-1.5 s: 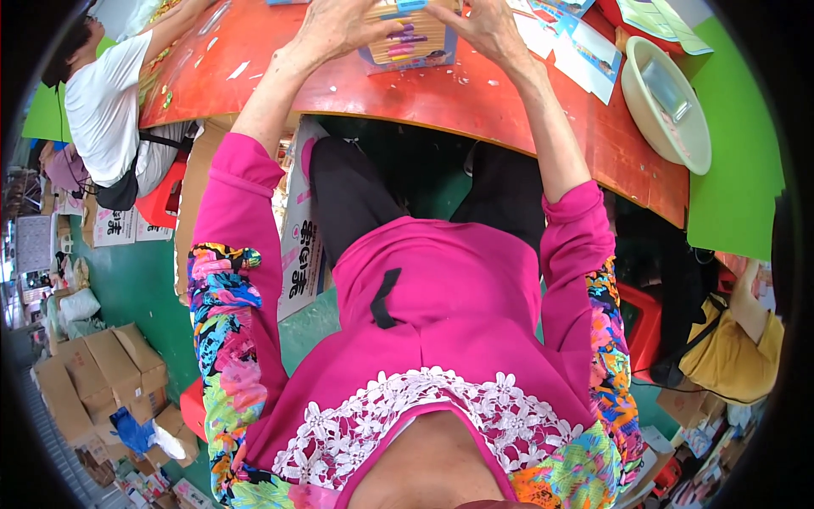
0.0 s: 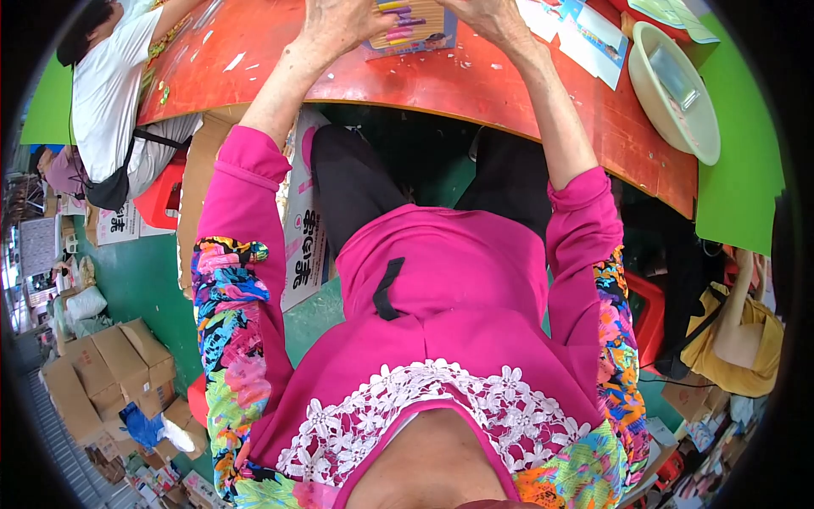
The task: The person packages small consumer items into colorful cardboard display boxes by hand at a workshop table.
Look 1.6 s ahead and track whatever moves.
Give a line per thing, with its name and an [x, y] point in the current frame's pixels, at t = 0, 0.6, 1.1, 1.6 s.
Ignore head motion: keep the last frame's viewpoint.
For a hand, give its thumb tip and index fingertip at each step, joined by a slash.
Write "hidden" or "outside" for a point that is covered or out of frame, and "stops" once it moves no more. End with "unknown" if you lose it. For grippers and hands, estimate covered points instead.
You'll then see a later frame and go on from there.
colorful cardboard display box: [412, 23] [414, 22] [423, 12] outside
right hand: outside outside [432, 70]/[429, 47] [438, 77]/[430, 55]

